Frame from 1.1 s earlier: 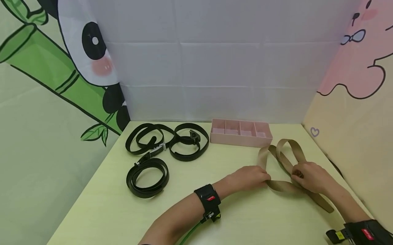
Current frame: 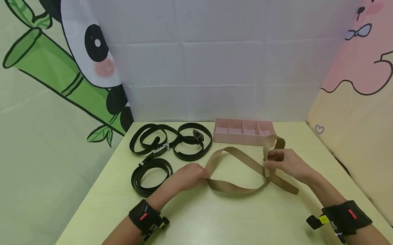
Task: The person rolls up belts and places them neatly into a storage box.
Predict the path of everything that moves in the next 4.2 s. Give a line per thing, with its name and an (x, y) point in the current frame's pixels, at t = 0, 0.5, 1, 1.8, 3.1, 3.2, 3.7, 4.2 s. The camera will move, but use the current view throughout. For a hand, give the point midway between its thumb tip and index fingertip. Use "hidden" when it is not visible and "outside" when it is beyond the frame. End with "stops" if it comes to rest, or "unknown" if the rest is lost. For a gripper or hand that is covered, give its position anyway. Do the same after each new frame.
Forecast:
tan canvas belt: (249, 165) (239, 171) (242, 171) (237, 178) (244, 200) stops
left hand: (199, 181) (180, 181) (193, 187) (189, 188) (197, 194) (199, 194) (199, 195) (194, 193)
right hand: (258, 160) (268, 165) (273, 167) (298, 168) (247, 166) (241, 165) (242, 155) (256, 143)

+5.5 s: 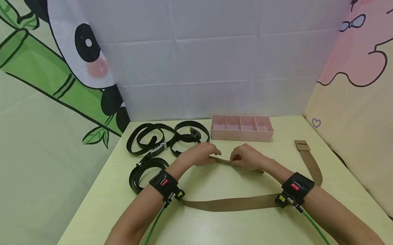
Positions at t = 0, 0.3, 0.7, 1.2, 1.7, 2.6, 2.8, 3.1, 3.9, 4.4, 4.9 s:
tan canvas belt: (239, 203) (240, 207) (239, 213) (240, 214) (244, 216) (246, 224) (243, 222) (241, 221) (237, 215) (248, 210) (257, 214)
left hand: (211, 159) (203, 162) (207, 163) (219, 164) (215, 163) (214, 166) (215, 167) (214, 167) (211, 168) (208, 173) (209, 178)
right hand: (227, 163) (233, 165) (234, 166) (242, 160) unknown

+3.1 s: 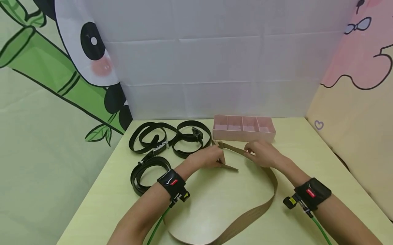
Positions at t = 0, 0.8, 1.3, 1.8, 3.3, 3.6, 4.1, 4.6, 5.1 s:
tan canvas belt: (241, 222) (238, 215) (249, 211) (258, 215) (244, 188) (242, 187) (241, 184) (237, 182) (239, 182)
left hand: (216, 167) (212, 168) (209, 173) (210, 178) (214, 160) (201, 148) (194, 151) (190, 162) (210, 155)
right hand: (237, 157) (241, 201) (270, 168) (294, 159) (226, 175) (225, 176) (232, 168) (241, 160) (241, 158)

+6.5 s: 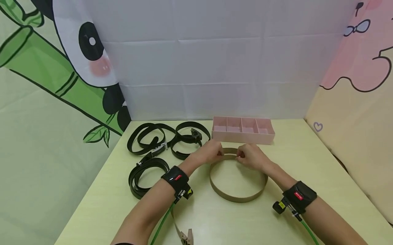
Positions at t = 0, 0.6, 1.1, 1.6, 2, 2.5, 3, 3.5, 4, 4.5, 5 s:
tan canvas belt: (233, 184) (226, 181) (227, 176) (229, 167) (232, 167) (230, 168) (229, 167) (230, 171) (230, 177) (232, 178) (235, 181)
left hand: (217, 158) (209, 156) (208, 157) (200, 158) (202, 161) (202, 162) (204, 161) (202, 162) (201, 162) (201, 163) (204, 167)
right hand: (230, 159) (184, 230) (209, 209) (252, 184) (280, 165) (255, 168) (223, 184) (243, 181) (275, 171) (301, 152) (286, 162)

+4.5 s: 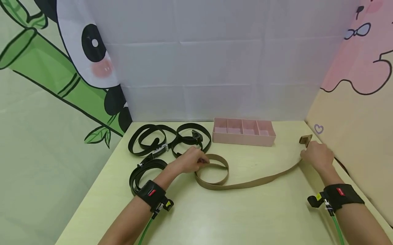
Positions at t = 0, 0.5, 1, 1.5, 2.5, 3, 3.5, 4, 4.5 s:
tan canvas belt: (232, 180) (236, 182) (235, 184) (234, 180) (237, 172) (239, 169) (240, 170) (243, 171) (243, 172)
left hand: (202, 164) (204, 169) (210, 173) stops
right hand: (302, 154) (286, 164) (235, 157) (223, 214) (256, 183) (218, 195) (237, 191) (265, 188) (266, 187)

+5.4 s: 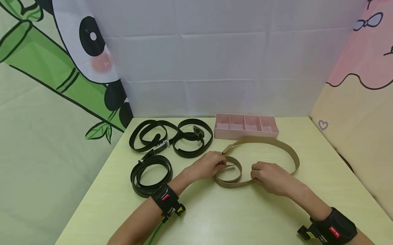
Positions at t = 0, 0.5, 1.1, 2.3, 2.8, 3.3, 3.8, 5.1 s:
tan canvas belt: (246, 166) (245, 166) (245, 170) (243, 179) (243, 181) (243, 182) (245, 182) (238, 172)
left hand: (219, 167) (213, 163) (216, 166) (224, 172) (223, 170) (212, 143) (204, 150) (204, 155)
right hand: (249, 180) (266, 179) (266, 177) (237, 155) (227, 171) (227, 172) (232, 171) (242, 159)

